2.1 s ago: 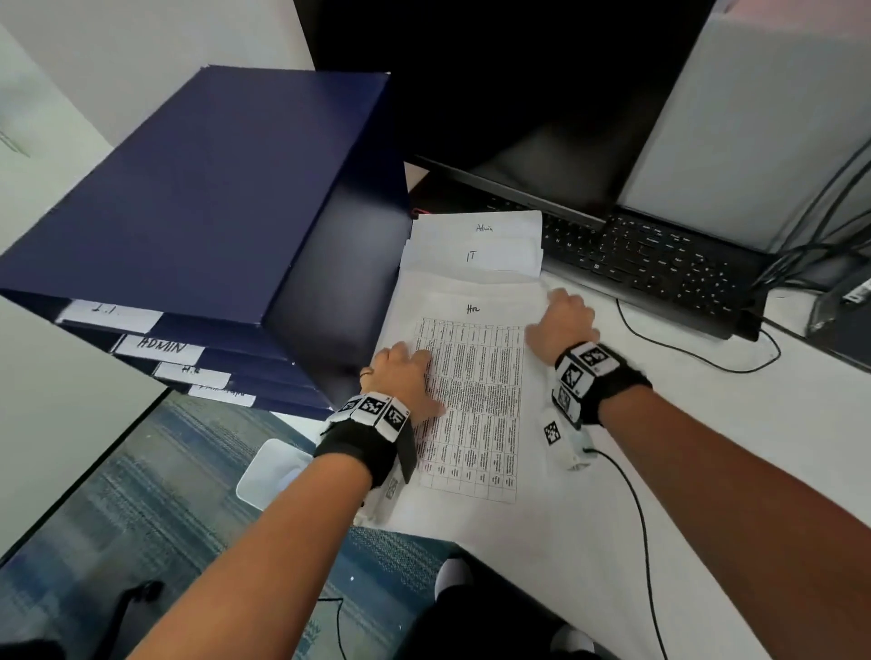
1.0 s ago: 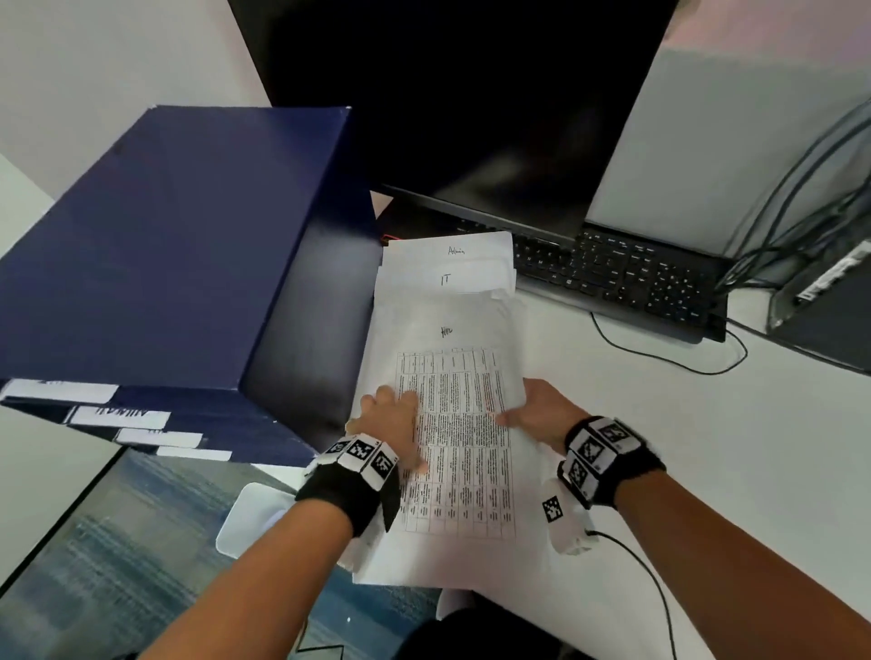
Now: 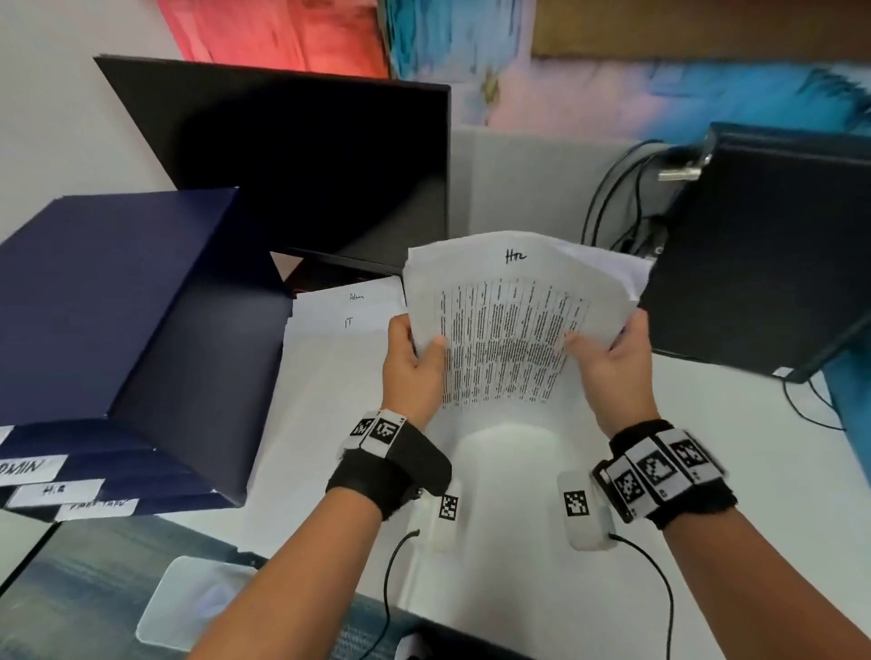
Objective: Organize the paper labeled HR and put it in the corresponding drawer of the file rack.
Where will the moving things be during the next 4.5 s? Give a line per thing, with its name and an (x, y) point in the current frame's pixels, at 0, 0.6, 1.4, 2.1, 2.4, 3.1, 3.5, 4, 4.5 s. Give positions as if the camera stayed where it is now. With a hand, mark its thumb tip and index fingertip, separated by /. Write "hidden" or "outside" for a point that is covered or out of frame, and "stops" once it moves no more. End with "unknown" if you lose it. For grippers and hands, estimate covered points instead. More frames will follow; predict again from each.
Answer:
paper stack labeled HR: (510, 340) (548, 360) (546, 348) (523, 348) (459, 368) (209, 635) outside (103, 555) (103, 501)
left hand: (439, 337)/(431, 314) (475, 293)/(472, 238) (463, 284)/(462, 279) (449, 329)/(442, 310) (378, 354)/(371, 327) (116, 656)/(113, 637) outside outside (15, 505)/(21, 502)
right hand: (573, 335)/(598, 303) (636, 301)/(646, 241) (624, 291)/(631, 257) (584, 368)/(585, 343) (534, 347)/(530, 332) (273, 558)/(258, 553) (213, 581)/(197, 582) (197, 502)/(216, 483) (132, 540)/(133, 527)

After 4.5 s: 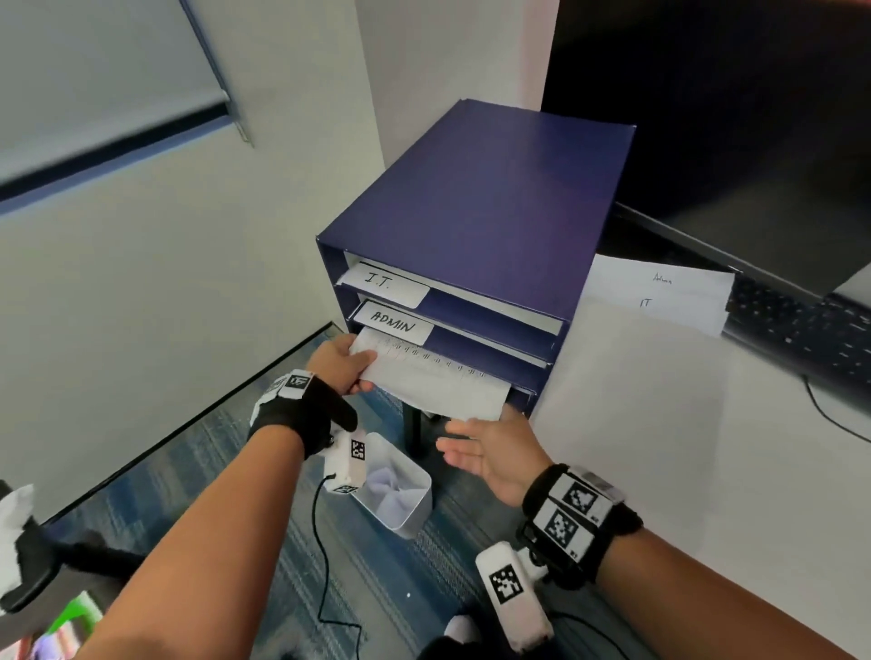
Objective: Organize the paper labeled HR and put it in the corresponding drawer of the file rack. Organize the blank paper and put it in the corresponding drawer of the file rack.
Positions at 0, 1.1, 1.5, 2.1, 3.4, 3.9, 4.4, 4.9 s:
blank paper stack: (629, 415) (629, 415) (629, 415) (697, 425) (840, 299) (814, 357) (764, 353) (539, 476)
left hand: (372, 349)/(373, 348) (459, 409)/(475, 413) (536, 439)/(521, 448) (619, 473)/(617, 406) (682, 348)/(677, 316) (733, 325)/(704, 296) (690, 352)/(678, 336) (486, 482)/(469, 454)
right hand: (462, 425)/(463, 414) (627, 434)/(614, 434) (707, 470)/(710, 452) (693, 473)/(710, 449) outside (858, 384)/outside (826, 357)/(839, 332) (591, 470)/(580, 448)

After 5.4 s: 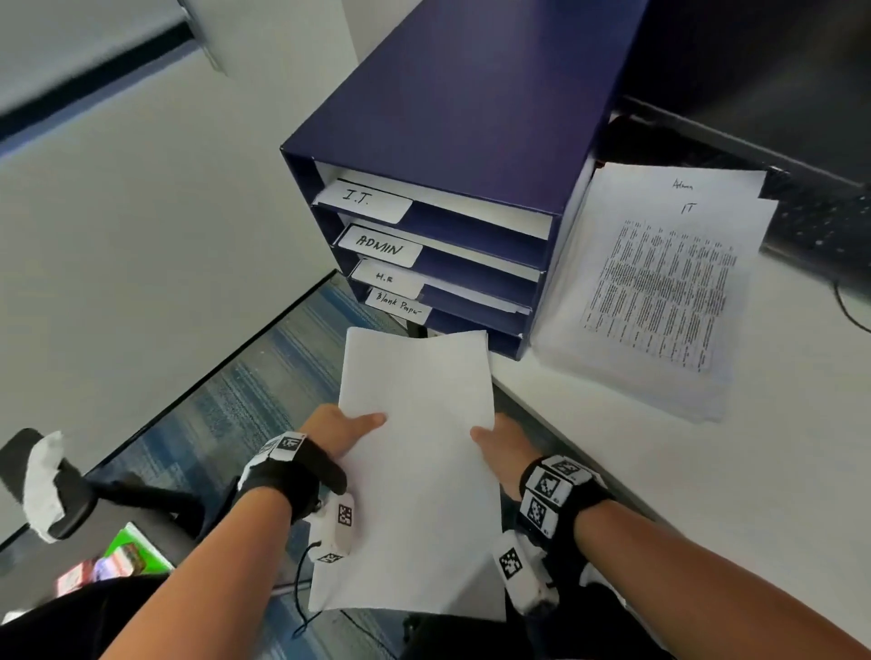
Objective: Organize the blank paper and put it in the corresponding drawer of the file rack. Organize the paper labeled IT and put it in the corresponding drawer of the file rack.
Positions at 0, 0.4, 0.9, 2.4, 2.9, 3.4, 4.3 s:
blank paper stack: (415, 463) (409, 385) (447, 332) hidden hidden hidden hidden
paper stack labeled IT: (656, 293) (656, 293) (656, 293) (656, 293) (675, 312) (669, 313) (655, 326)
left hand: (386, 411)/(368, 429) (339, 406)/(339, 404) (392, 303)/(380, 305) (582, 346)/(570, 327) (606, 337)/(618, 321) (647, 334)/(677, 325) (613, 335)/(597, 286)
right hand: (478, 432)/(471, 432) (484, 349)/(486, 349) (481, 362)/(478, 358) (728, 365)/(725, 357) (733, 373)/(738, 366) (746, 352)/(742, 363) (768, 272)/(789, 246)

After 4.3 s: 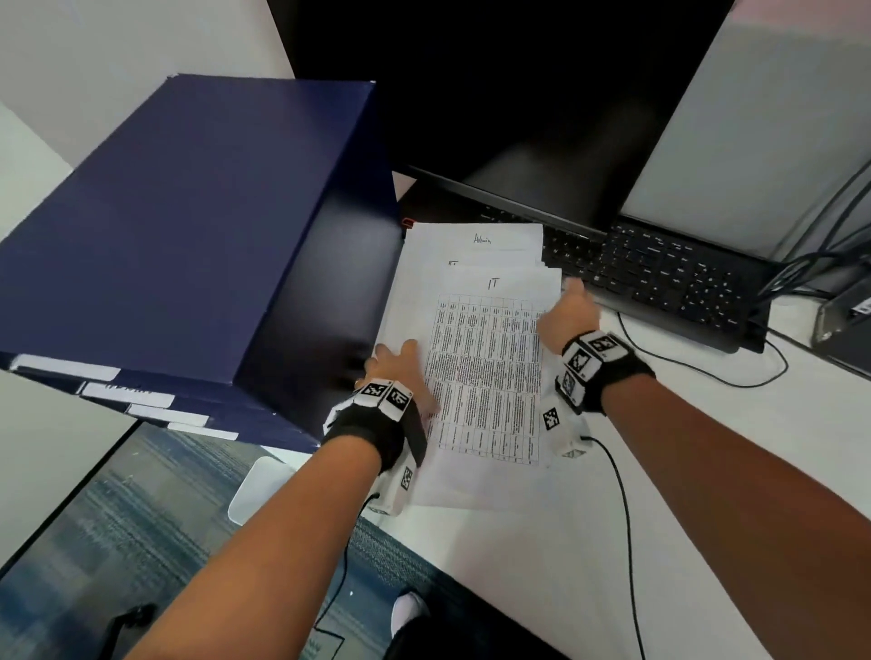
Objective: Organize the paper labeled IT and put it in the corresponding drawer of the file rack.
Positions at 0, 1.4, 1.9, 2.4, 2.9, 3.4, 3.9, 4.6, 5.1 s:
paper stack labeled IT: (483, 378) (476, 376) (510, 399) (494, 343) (477, 339) (479, 346) (472, 354) (475, 332) (419, 339)
left hand: (430, 409)/(412, 358) (432, 418)/(411, 369) (450, 385)/(421, 379) (411, 374)/(402, 362) (403, 338)/(360, 311) (383, 286)/(307, 218) (329, 268)/(310, 240) (372, 289)/(355, 283) (287, 343)/(273, 333)
right hand: (553, 321)/(568, 291) (514, 367)/(520, 348) (545, 421)/(555, 396) (563, 381)/(562, 345) (581, 364)/(601, 324) (605, 312)/(639, 265) (607, 279)/(632, 224) (584, 310)/(589, 294) (498, 325)/(507, 299)

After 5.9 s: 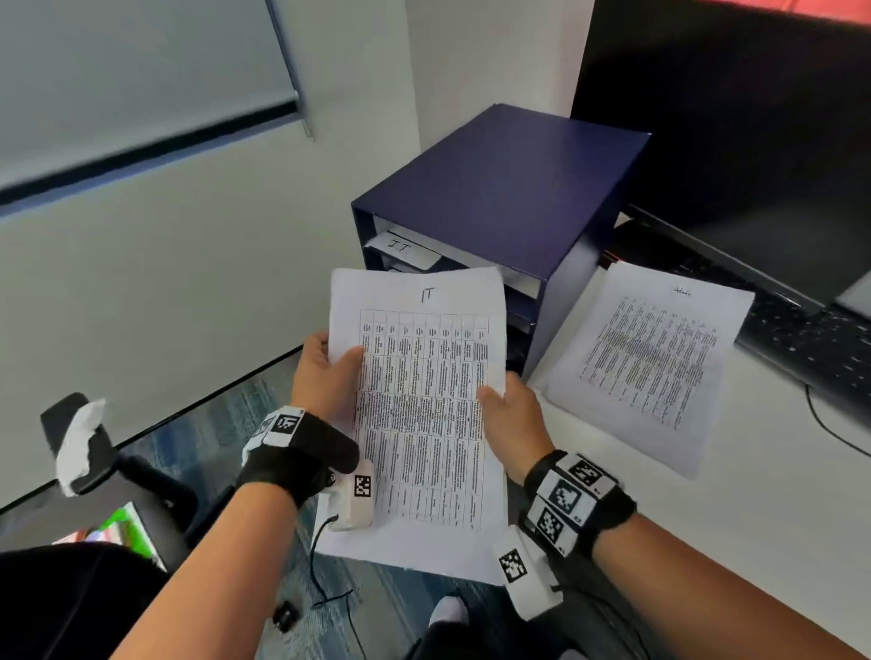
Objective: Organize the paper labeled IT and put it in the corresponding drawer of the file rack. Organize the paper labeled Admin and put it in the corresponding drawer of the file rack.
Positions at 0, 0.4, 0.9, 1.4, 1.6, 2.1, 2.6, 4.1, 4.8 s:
paper stack labeled IT: (419, 415) (416, 353) (434, 277) (449, 253) (462, 260) stops
paper stack labeled Admin: (648, 361) (648, 361) (648, 361) (648, 361) (648, 361) (648, 361) (648, 361) (666, 362) (653, 376)
left hand: (357, 344)/(343, 332) (345, 364)/(350, 354) (371, 267)/(373, 267) (413, 233)/(395, 228) (421, 239)/(394, 234) (508, 391)/(506, 411) (576, 394)/(550, 371) (633, 380)/(599, 359) (577, 389)/(590, 383)
right hand: (484, 384)/(475, 383) (496, 332)/(488, 319) (465, 314)/(465, 307) (493, 281)/(489, 263) (490, 293)/(483, 278) (634, 388)/(622, 389) (672, 447)/(675, 458) (713, 430)/(719, 441) (714, 410)/(727, 408)

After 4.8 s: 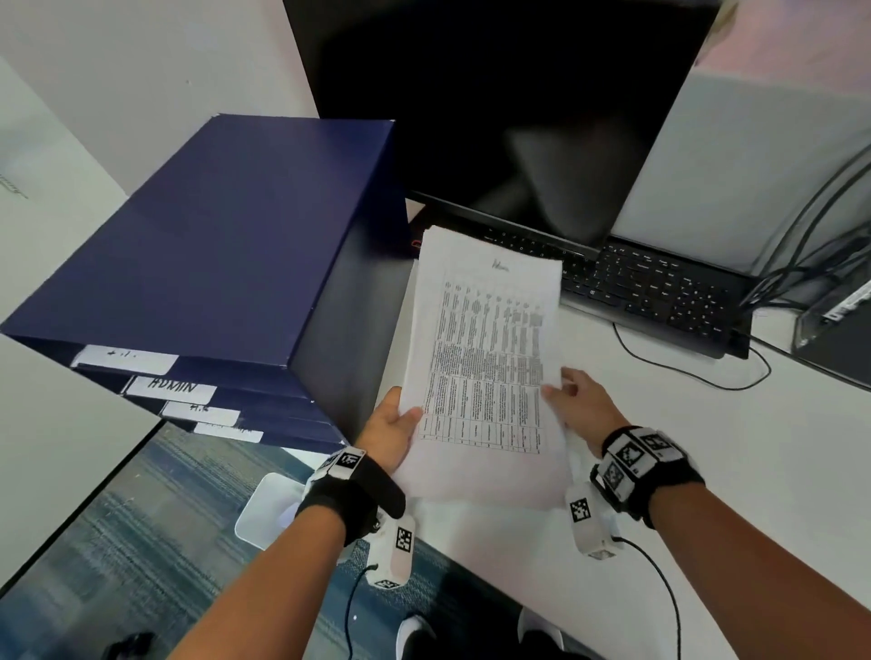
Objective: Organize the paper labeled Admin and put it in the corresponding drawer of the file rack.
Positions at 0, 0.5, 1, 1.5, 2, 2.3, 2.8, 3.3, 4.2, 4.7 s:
paper stack labeled Admin: (486, 367) (495, 246) (498, 305) (486, 332) (330, 497) (275, 569) (224, 513) (164, 528) (230, 399) (222, 383)
left hand: (418, 413)/(428, 403) (414, 336)/(404, 314) (439, 308)/(426, 286) (422, 334)/(418, 316) (258, 492)/(256, 486) (202, 550)/(203, 552) (138, 536)/(145, 537) (18, 572)/(37, 558) (134, 416)/(128, 412) (181, 373)/(168, 366)
right hand: (541, 385)/(555, 372) (543, 303)/(555, 268) (557, 313)/(567, 274) (542, 326)/(545, 299) (389, 459)/(374, 436) (328, 511)/(316, 493) (296, 473)/(283, 469) (226, 530)/(206, 523) (263, 435)/(277, 409) (256, 402)/(256, 398)

